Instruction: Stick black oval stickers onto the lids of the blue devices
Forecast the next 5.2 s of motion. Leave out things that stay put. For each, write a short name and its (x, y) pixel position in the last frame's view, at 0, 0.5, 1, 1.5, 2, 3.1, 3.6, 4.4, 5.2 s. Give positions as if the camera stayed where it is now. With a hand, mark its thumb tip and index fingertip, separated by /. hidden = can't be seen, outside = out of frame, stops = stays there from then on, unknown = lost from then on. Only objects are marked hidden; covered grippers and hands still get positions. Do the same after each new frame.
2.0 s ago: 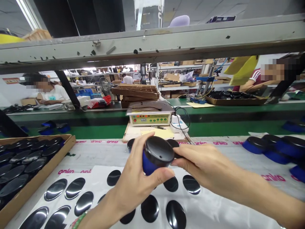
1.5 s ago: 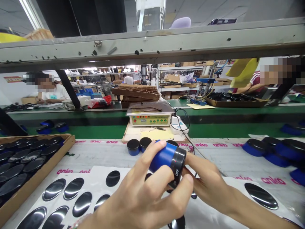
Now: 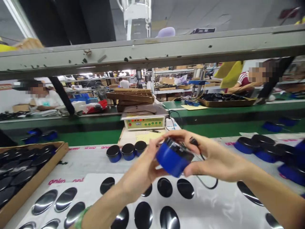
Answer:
blue device with black lid: (174, 157) (136, 154) (140, 161) (144, 159) (145, 160) (138, 161) stops
blue device with black lid: hidden hidden hidden hidden hidden (244, 144) (166, 173) (139, 177) (151, 177)
black test cable with plug: (208, 186) (163, 156) (159, 156) (162, 158) (179, 151) (209, 164) (184, 155) (163, 171) (181, 160)
left hand: (151, 138)/(165, 136) (129, 139)/(148, 143) (141, 154)/(143, 143) (155, 165)/(146, 141) (142, 170)/(157, 170) (139, 164)/(137, 150) (155, 149)/(176, 155) (126, 155)/(149, 161) (149, 192)/(158, 180)
right hand: (181, 164)/(192, 153) (167, 157)/(165, 161) (162, 159)/(165, 167) (164, 160)/(163, 169) (161, 165)/(157, 171) (233, 138)/(238, 134) (173, 187)/(183, 168) (165, 173)/(158, 172) (172, 183)/(163, 183)

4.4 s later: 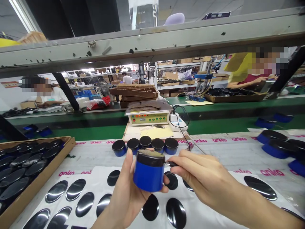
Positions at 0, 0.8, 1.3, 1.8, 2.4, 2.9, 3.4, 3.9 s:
blue device with black lid: (149, 170) (163, 170) (168, 175) (173, 179) (164, 157) hidden hidden hidden
blue device with black lid: hidden hidden hidden hidden hidden (184, 175) (157, 166) (158, 169)
black test cable with plug: (173, 164) (192, 154) (193, 158) (200, 159) (202, 157) (204, 154) (177, 167) (187, 148)
left hand: (135, 149)/(159, 155) (160, 184)/(170, 172) (160, 184)/(178, 190) (175, 185)/(180, 161) (168, 164)/(170, 150) (166, 144)/(185, 150) (142, 148)/(154, 146) (171, 187)/(153, 147)
right hand: (177, 166)/(169, 166) (182, 176)/(173, 176) (184, 183)/(175, 184) (192, 188)/(190, 189) unknown

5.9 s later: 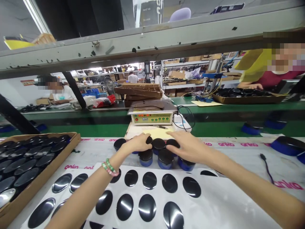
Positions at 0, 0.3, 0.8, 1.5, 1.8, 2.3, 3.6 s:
blue device with black lid: (148, 141) (146, 137) (135, 137) (80, 149) (76, 147) (75, 150) (75, 150)
blue device with black lid: (159, 144) (156, 142) (156, 143) (155, 145) (155, 146) (142, 137) (91, 144)
blue device with black lid: (134, 145) (134, 145) (134, 145) (134, 145) (134, 145) (134, 145) (152, 146)
left hand: (151, 143)/(151, 136) (150, 137)/(147, 132) (143, 145)/(135, 118) (86, 144)/(83, 140) (93, 144)/(88, 137) (134, 149)/(130, 130) (102, 146)/(97, 137)
right hand: (169, 146)/(168, 135) (153, 146)/(154, 142) (136, 138)/(131, 128) (153, 145)/(154, 140) (151, 145)/(152, 142) (144, 139)/(139, 135) (137, 156)/(136, 139)

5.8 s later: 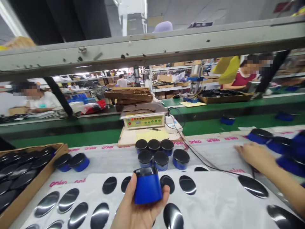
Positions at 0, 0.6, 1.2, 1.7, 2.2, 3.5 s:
blue device with black lid: (147, 185) (151, 194) (151, 188) (153, 193) (151, 198) (128, 157)
black test cable with plug: hidden (160, 185) (179, 167) (182, 168) (187, 172) (204, 176)
left hand: (136, 174)/(154, 175) (132, 176)/(147, 168) (168, 205)/(143, 168) (158, 200)/(179, 204) (146, 197)/(141, 170) (162, 167)/(157, 148)

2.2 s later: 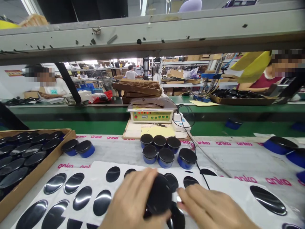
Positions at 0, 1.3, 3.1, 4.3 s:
blue device with black lid: (166, 157) (166, 155) (63, 159) (63, 159)
blue device with black lid: (158, 194) (133, 149) stops
blue device with black lid: hidden (234, 124) hidden (147, 190)
black test cable with plug: (203, 175) (218, 181) hidden (169, 184)
left hand: (153, 193)/(151, 166) (170, 165)/(166, 145) unknown
right hand: (196, 201)/(186, 200) (172, 143)/(171, 137) unknown

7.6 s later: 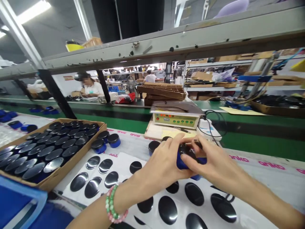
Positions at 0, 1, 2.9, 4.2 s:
blue device with black lid: (173, 156) (173, 156) (121, 142) hidden
blue device with black lid: (187, 157) (108, 149) hidden hidden
black test cable with plug: (229, 197) (231, 195) (276, 224) (304, 198)
left hand: (192, 171)/(188, 138) (168, 146)/(168, 138) (128, 144)/(124, 136) (191, 167)/(192, 162)
right hand: (183, 152)/(183, 144) (181, 154)/(184, 150) unknown

